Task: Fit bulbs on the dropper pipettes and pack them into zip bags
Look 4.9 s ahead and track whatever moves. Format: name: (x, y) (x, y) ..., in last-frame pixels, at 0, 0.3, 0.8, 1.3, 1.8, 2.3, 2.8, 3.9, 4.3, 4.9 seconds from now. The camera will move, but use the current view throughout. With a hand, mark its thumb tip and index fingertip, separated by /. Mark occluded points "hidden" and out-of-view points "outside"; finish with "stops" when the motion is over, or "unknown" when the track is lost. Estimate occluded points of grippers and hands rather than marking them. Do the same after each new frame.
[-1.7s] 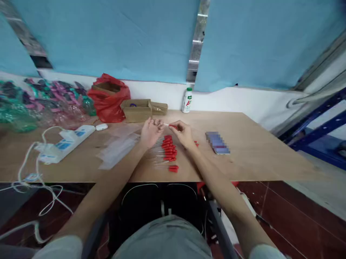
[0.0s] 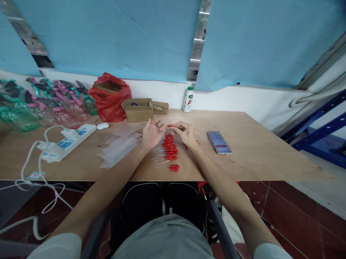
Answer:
clear dropper with red bulb: (167, 125) (167, 126) (165, 126) (164, 136) (163, 140) (164, 136) (164, 136) hidden hidden hidden
clear pipette tube: hidden hidden hidden hidden hidden hidden (148, 134) (163, 131) stops
red rubber bulb: hidden hidden hidden hidden hidden hidden hidden (184, 131) (178, 145) (178, 145)
left hand: (151, 117)/(154, 125) (151, 118)/(154, 125) (152, 118)/(155, 126) (134, 113)/(140, 118) (146, 126)/(147, 126) (153, 137)/(152, 137) (153, 132)/(153, 133) (166, 131)/(167, 130) stops
right hand: (170, 128)/(171, 128) (170, 128)/(171, 128) (169, 128)/(170, 128) (167, 134)/(168, 135) (165, 143)/(166, 142) (171, 127)/(173, 135) (179, 122)/(177, 129) (183, 135)/(180, 132) (182, 129)/(180, 130) (186, 130)/(184, 129)

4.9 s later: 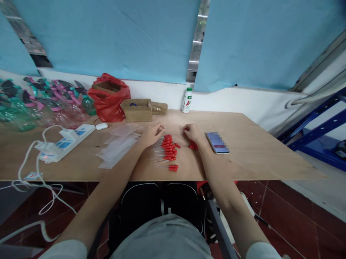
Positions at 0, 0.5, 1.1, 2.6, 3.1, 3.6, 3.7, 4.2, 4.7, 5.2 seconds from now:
red rubber bulb: hidden (182, 142) (170, 129) (171, 130) (170, 129) (170, 128) (170, 128) (170, 128) (171, 128) (174, 125)
clear pipette tube: (161, 131) (161, 131) (162, 130) (163, 131) (162, 130) (162, 129) (162, 129) (163, 129) (163, 129) (165, 123)
left hand: (165, 130)/(165, 130) (165, 130)/(165, 131) (165, 128)/(167, 131) (167, 130)/(169, 131) (167, 130)/(170, 131) (167, 129)/(170, 129) (167, 129)/(170, 129) (167, 129)/(171, 130) (166, 129)/(171, 129) (150, 114)/(165, 120)
right hand: (185, 131)/(183, 130) (179, 134)/(181, 136) (170, 130)/(170, 129) (169, 130)/(170, 131) (169, 130)/(170, 130) (169, 129)/(170, 128) (169, 129)/(170, 128) (168, 130)/(169, 128) (169, 129)/(169, 128) (171, 126)/(172, 125)

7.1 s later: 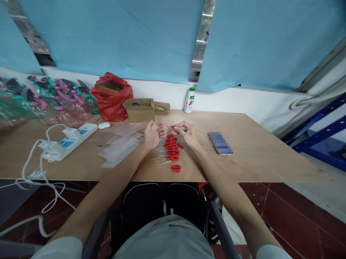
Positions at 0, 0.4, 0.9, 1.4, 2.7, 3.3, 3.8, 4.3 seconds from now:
red rubber bulb: (173, 127) (173, 127) (173, 127) (172, 126) (169, 134) stops
clear pipette tube: (165, 127) (165, 127) (165, 127) (165, 127) (161, 134) (160, 137) (160, 137) hidden
left hand: (153, 119)/(157, 126) (153, 119)/(157, 126) (154, 120)/(158, 126) (154, 120)/(159, 126) (144, 117)/(147, 121) (152, 132)/(155, 132) (154, 135)/(155, 134) (155, 136)/(157, 132)
right hand: (174, 128)/(175, 128) (174, 128)/(174, 128) (174, 128)/(175, 128) (173, 128)/(174, 128) (169, 132)/(169, 134) (167, 135)/(167, 138) (169, 132)/(171, 139) (170, 131)/(170, 137)

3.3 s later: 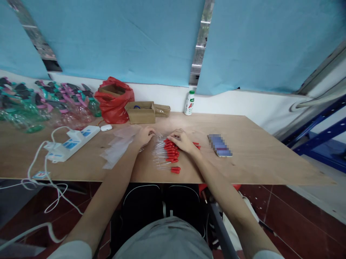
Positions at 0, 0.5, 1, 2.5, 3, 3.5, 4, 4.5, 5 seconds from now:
red rubber bulb: (180, 148) (180, 148) (180, 148) (180, 148) (180, 148) (180, 132) (174, 131) stops
clear pipette tube: hidden hidden hidden (155, 136) (158, 130) (162, 131) (166, 132) stops
left hand: (153, 134)/(156, 134) (155, 137)/(156, 136) (156, 138)/(157, 134) (157, 138)/(158, 137) (159, 128)/(159, 129) (164, 128)/(166, 131) (170, 132)/(172, 135) (169, 131)/(170, 136) (170, 133)/(170, 138)
right hand: (168, 137)/(167, 139) (169, 134)/(171, 141) (170, 133)/(170, 139) (183, 131)/(182, 134) (182, 150)/(178, 146) (179, 134)/(179, 132) (174, 131)/(177, 130) (173, 132)/(173, 131) (172, 133)/(173, 133)

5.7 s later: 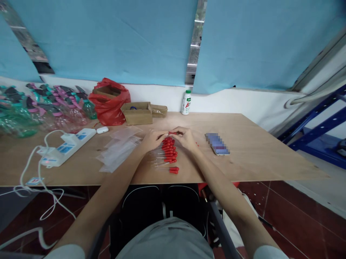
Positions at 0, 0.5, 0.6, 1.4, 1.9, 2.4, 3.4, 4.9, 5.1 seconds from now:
clear pipette tube: (163, 135) (164, 136) (163, 136) (163, 132) (163, 133) (165, 130) stops
left hand: (168, 135)/(169, 137) (168, 135)/(170, 137) (168, 136)/(169, 139) (167, 132)/(168, 132) (168, 134)/(167, 135) (165, 129)/(167, 132) (148, 118)/(155, 129) (150, 119)/(157, 131) (151, 120)/(157, 130)
right hand: (169, 135)/(169, 133) (171, 135)/(170, 135) (170, 135)/(169, 136) (170, 133)/(170, 131) (169, 134)/(169, 134) (171, 131)/(171, 130) (172, 129)/(172, 127) (171, 131)/(172, 131) (170, 132)/(171, 130)

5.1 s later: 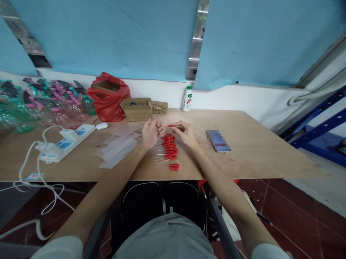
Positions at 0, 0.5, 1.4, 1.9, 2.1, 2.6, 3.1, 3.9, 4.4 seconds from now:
red rubber bulb: (171, 125) (169, 127) (167, 138) (166, 137) (168, 135) (168, 135) (168, 135) hidden hidden
clear pipette tube: (163, 125) (162, 127) (158, 138) (158, 137) (159, 137) hidden hidden hidden hidden
clear pipette tube: hidden hidden hidden hidden hidden hidden (152, 125) (161, 129) (164, 129)
left hand: (151, 116)/(157, 127) (149, 117)/(154, 128) (150, 130)/(155, 129) (141, 127)/(146, 121) (146, 130)/(151, 128) (152, 134)/(153, 134) (154, 125)/(155, 126) (165, 128)/(167, 128) (168, 129)/(170, 130)
right hand: (171, 128)/(171, 127) (170, 129)/(170, 127) (165, 138)/(164, 137) (166, 134)/(165, 136) (168, 129)/(168, 134) (176, 123)/(172, 129) (190, 130)/(189, 133) (177, 130)/(179, 128) (173, 133)/(176, 130)

